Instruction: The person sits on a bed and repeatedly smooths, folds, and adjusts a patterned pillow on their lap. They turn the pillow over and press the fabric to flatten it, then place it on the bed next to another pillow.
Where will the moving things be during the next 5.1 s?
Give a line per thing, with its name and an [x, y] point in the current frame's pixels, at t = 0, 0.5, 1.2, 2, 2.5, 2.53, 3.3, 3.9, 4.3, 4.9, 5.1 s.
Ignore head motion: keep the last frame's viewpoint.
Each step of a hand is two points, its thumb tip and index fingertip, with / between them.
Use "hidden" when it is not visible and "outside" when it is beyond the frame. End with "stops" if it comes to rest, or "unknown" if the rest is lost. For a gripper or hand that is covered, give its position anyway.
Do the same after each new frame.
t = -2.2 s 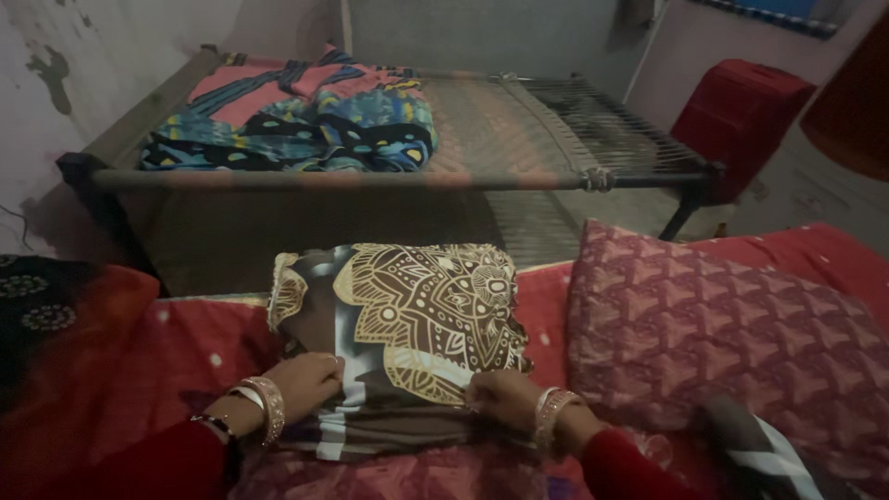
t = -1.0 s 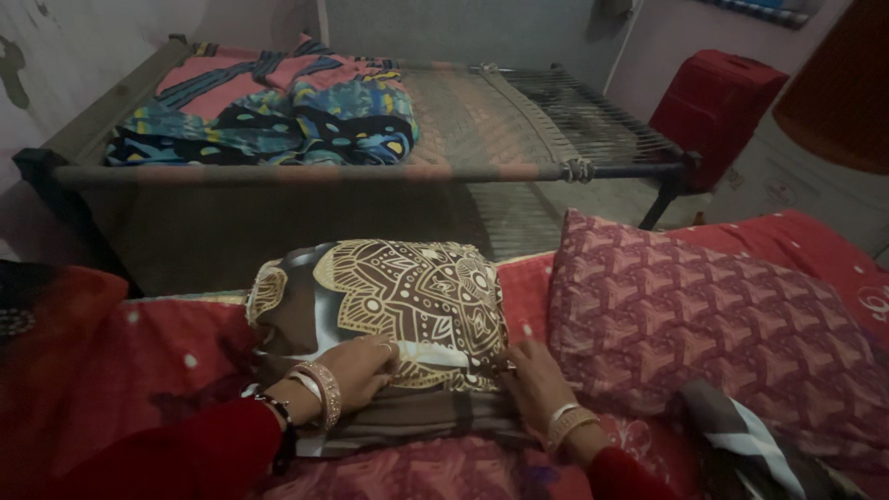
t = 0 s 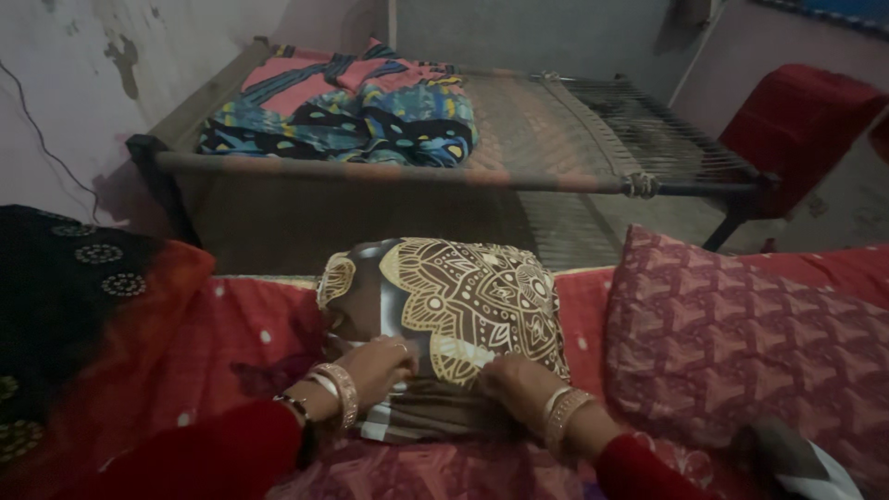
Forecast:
brown and gold patterned pillowcase: [442, 339] [432, 335] [437, 338] [441, 340] [445, 339] [443, 337] [447, 344] [448, 347] [446, 341] [438, 321] [424, 283]
maroon patterned pillow: [438, 471] [395, 467] [392, 469] [423, 481] [455, 489] [450, 488] [473, 499] [432, 495] [431, 478] [424, 446] [422, 412]
left hand: [407, 373]/[408, 369] [332, 374]/[334, 357] [353, 380]/[348, 364] [380, 397]/[374, 398] [439, 430]/[437, 390] [444, 432]/[442, 391] [456, 460]/[452, 441] [389, 370]/[388, 363] [359, 345]/[336, 351] [361, 308]/[334, 295] [350, 271]/[304, 263]
right hand: [490, 389]/[492, 388] [408, 372]/[406, 357] [430, 391]/[431, 375] [490, 403]/[493, 397] [550, 434]/[555, 399] [550, 434]/[552, 398] [552, 445]/[555, 434] [562, 447]/[567, 446] [562, 385]/[556, 388] [533, 352]/[536, 342] [521, 302]/[523, 288]

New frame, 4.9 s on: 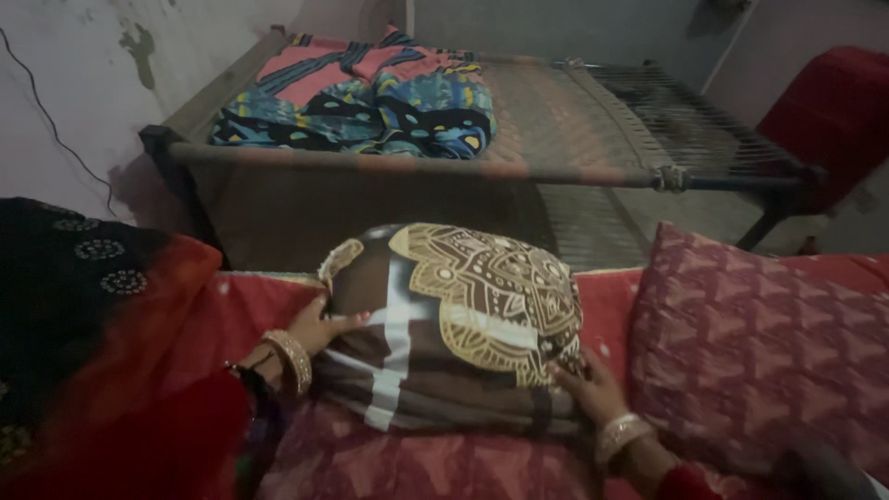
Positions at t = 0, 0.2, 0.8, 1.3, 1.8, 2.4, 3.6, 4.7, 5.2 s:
brown and gold patterned pillowcase: [449, 329] [435, 287] [425, 283] [431, 281] [431, 286] [435, 291] [431, 285] [424, 278] [417, 283]
maroon patterned pillow: [431, 464] [429, 427] [420, 416] [433, 425] [451, 432] [444, 445] [376, 437] [387, 424] [365, 426]
left hand: [366, 315]/[340, 298] [355, 274]/[309, 262] [322, 290]/[306, 299] [349, 320]/[345, 298] [442, 366]/[450, 325] [419, 359]/[433, 330] [334, 337]/[331, 321] [327, 314]/[321, 308] [293, 357]/[299, 340]
right hand: [551, 366]/[554, 354] [539, 311]/[542, 295] [555, 306]/[546, 307] [568, 343]/[564, 327] [562, 357]/[563, 350] [567, 418]/[566, 405] [368, 348]/[360, 325] [296, 333]/[298, 334] [333, 338]/[320, 318]

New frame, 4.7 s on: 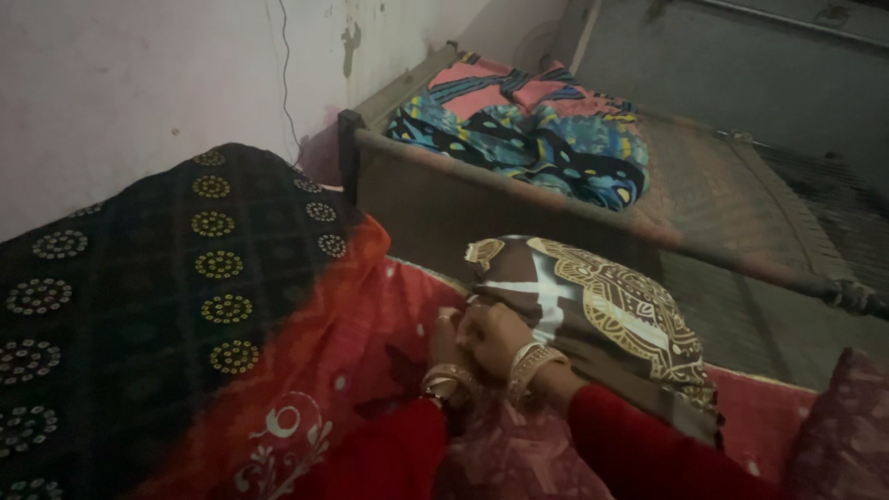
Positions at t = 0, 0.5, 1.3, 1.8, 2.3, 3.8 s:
brown and gold patterned pillowcase: [589, 322] [585, 325] [583, 339] [584, 347] [582, 349] [578, 355]
maroon patterned pillow: [517, 451] [500, 446] [497, 488] outside outside outside
left hand: [471, 323]/[465, 316] [440, 354]/[448, 339] [427, 390]/[443, 375] [505, 412]/[535, 388] [580, 421]/[597, 406] [653, 482]/[669, 457]
right hand: [467, 335]/[467, 336] [497, 352]/[488, 328] [509, 413]/[498, 397] [650, 442]/[644, 414] [680, 446]/[673, 425] [694, 485]/[699, 455]

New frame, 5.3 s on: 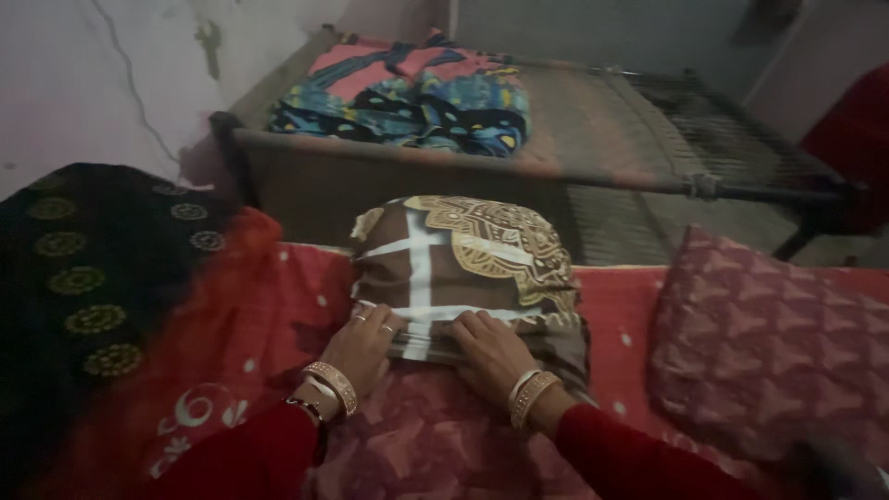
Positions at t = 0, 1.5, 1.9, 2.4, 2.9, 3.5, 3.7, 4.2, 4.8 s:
brown and gold patterned pillowcase: [467, 285] [455, 278] [460, 261] [460, 265] [456, 272] [459, 275] [460, 278] [450, 274] [451, 275]
maroon patterned pillow: [438, 433] [427, 445] [443, 415] [433, 407] [426, 432] [425, 439] [425, 444] [456, 426] [458, 429]
left hand: [379, 350]/[398, 323] [337, 370]/[345, 355] [360, 338]/[358, 329] [339, 293]/[362, 296] [369, 300]/[369, 294] [360, 338]/[368, 339] [357, 350]/[363, 344] [338, 375]/[341, 357] [400, 370]/[400, 315]
right hand: [465, 364]/[453, 334] [388, 369]/[348, 353] [388, 313]/[376, 297] [370, 305]/[368, 290] [362, 360]/[340, 359] [382, 370]/[363, 362] [384, 373]/[365, 361] [462, 336]/[442, 320] [484, 350]/[471, 318]

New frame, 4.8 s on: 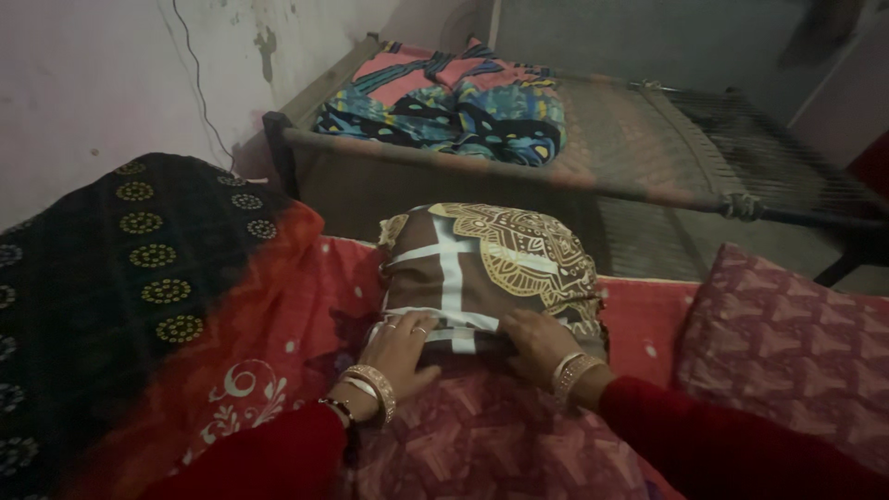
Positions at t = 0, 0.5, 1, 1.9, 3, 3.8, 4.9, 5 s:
brown and gold patterned pillowcase: [486, 282] [488, 290] [485, 298] [491, 298] [486, 298] [493, 304] [492, 320] [488, 319]
maroon patterned pillow: [486, 431] [479, 439] [483, 441] [510, 457] [531, 468] [497, 461] [479, 476] [477, 479]
left hand: [434, 369]/[436, 317] [403, 355]/[413, 335] [400, 385]/[409, 348] [489, 386]/[508, 351] [530, 387]/[551, 360] [427, 397]/[447, 363] [377, 434]/[396, 407] [378, 436]/[396, 408]
right hand: [514, 357]/[503, 325] [512, 374]/[501, 337] [515, 368]/[502, 349] [601, 377]/[605, 344] [611, 404]/[607, 370] [580, 407]/[569, 365] [570, 435]/[573, 411] [582, 432]/[583, 403]

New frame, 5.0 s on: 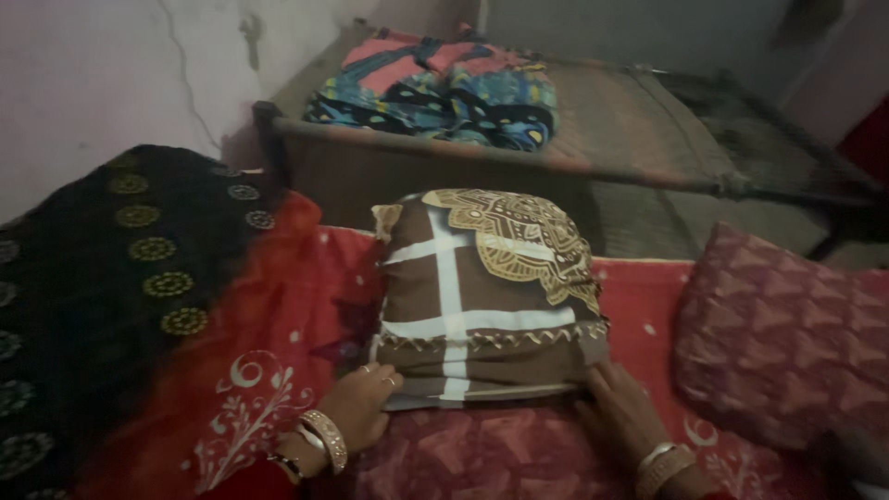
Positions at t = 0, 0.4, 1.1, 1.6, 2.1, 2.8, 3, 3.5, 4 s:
maroon patterned pillow: [479, 453] [499, 465] [530, 479] [528, 475] [472, 458] [468, 470] [465, 453] [484, 366] [482, 355]
left hand: [381, 414]/[397, 387] [436, 404]/[442, 372] [516, 410]/[518, 386] [511, 415]/[518, 384] [431, 398]/[435, 359] [415, 425]/[416, 405] [397, 353]/[395, 350] [397, 270]/[378, 261] [391, 283]/[389, 282]
right hand: [580, 405]/[580, 377] [616, 401]/[615, 378] [631, 452]/[629, 429] [625, 438]/[625, 403] [499, 402]/[503, 380] [496, 441]/[498, 419] [526, 388]/[534, 379] [590, 315]/[603, 304] [585, 309]/[588, 309]

